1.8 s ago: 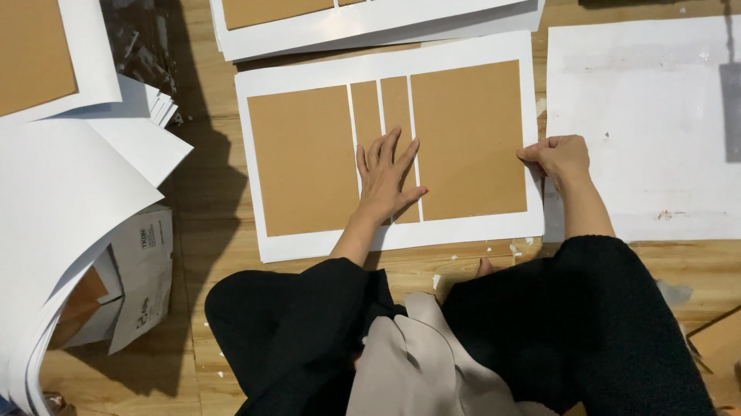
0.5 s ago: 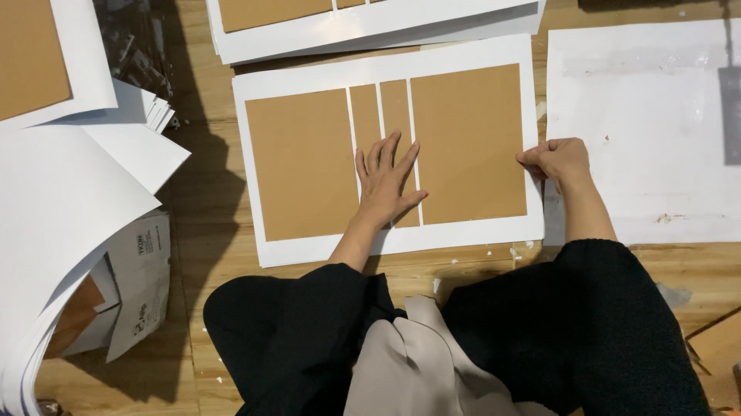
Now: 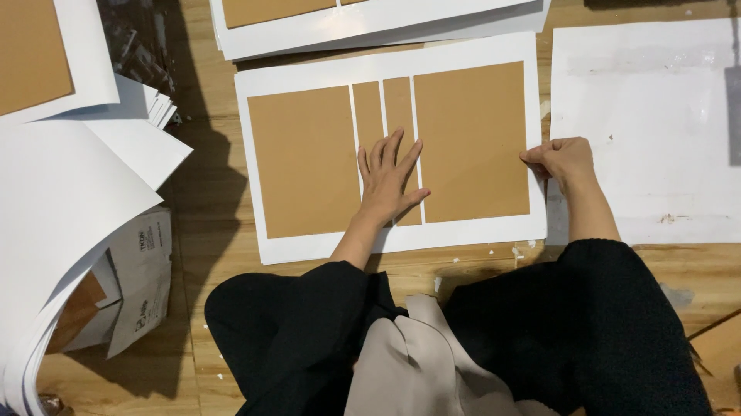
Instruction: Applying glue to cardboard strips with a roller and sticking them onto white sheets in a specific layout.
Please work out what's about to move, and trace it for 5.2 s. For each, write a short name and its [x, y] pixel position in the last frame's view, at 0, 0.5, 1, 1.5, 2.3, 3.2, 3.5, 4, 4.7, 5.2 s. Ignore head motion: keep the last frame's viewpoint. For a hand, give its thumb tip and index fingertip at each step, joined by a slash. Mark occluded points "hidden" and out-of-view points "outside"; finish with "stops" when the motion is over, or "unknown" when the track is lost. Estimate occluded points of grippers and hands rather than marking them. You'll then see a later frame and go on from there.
left hand: [431, 192]/[420, 143] [431, 192]/[421, 142] [432, 192]/[420, 144] [432, 193]/[420, 144] [389, 175]/[381, 140] [353, 179]/[346, 149] [353, 180]/[347, 149] [337, 131]/[333, 124] [353, 115]/[337, 86] [426, 161]/[412, 128]
right hand: [524, 158]/[529, 157] [525, 158]/[530, 157] [526, 159]/[533, 157] [523, 158]/[532, 155] [534, 161]/[538, 154] [427, 162]/[433, 127] [429, 163]/[435, 127] [452, 115]/[446, 101] [459, 101]/[461, 72] [442, 150]/[456, 115]

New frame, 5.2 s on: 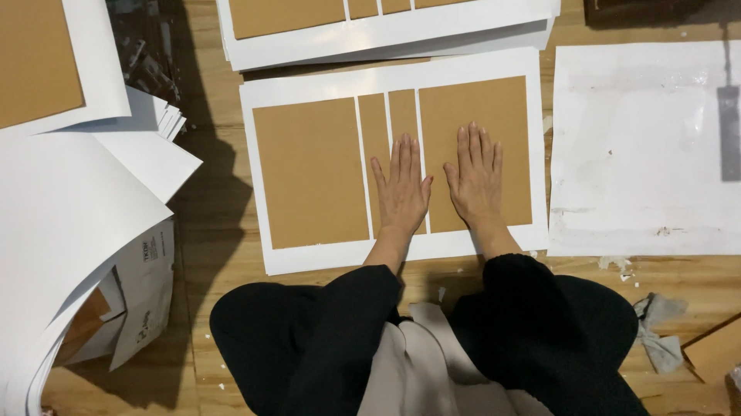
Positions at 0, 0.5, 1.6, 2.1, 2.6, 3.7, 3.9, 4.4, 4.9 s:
crumpled grey rag: [655, 332] [655, 332] [655, 332] [655, 332] [655, 332] [655, 332] [655, 332] [655, 332] [649, 303]
left hand: [431, 174]/[417, 142] [431, 186]/[423, 142] [439, 143]/[442, 114] [440, 132]/[448, 102] [430, 151]/[440, 104] [428, 215]/[441, 169] [428, 211]/[441, 165] [384, 204]/[359, 161] [294, 228]/[297, 240]
right hand: [447, 163]/[461, 130] [448, 170]/[444, 150] [492, 160]/[495, 112] [488, 130]/[492, 93] [483, 141]/[490, 94] [526, 210]/[506, 161] [523, 210]/[507, 161] [636, 250]/[644, 223] [655, 302]/[666, 293]

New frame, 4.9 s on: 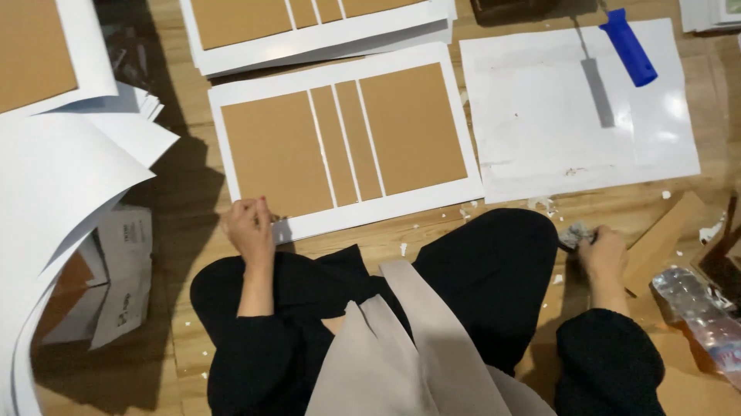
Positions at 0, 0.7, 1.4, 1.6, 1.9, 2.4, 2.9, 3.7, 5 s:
crumpled grey rag: [577, 237] [575, 245] [573, 255] stops
left hand: [263, 201]/[267, 214] [269, 212]/[265, 193] [277, 179]/[265, 167] [299, 145]/[272, 119] [310, 139]/[278, 115] [312, 126]/[277, 100] [263, 144]/[244, 134] [238, 215]/[229, 212] [241, 195]/[228, 190]
right hand: [586, 242]/[593, 234] [543, 184]/[542, 180] [410, 155]/[409, 135] [380, 119]/[397, 83] [367, 129]/[385, 97] [362, 112]/[384, 80] [413, 110]/[422, 99] [475, 154]/[485, 151] [463, 137]/[475, 132]

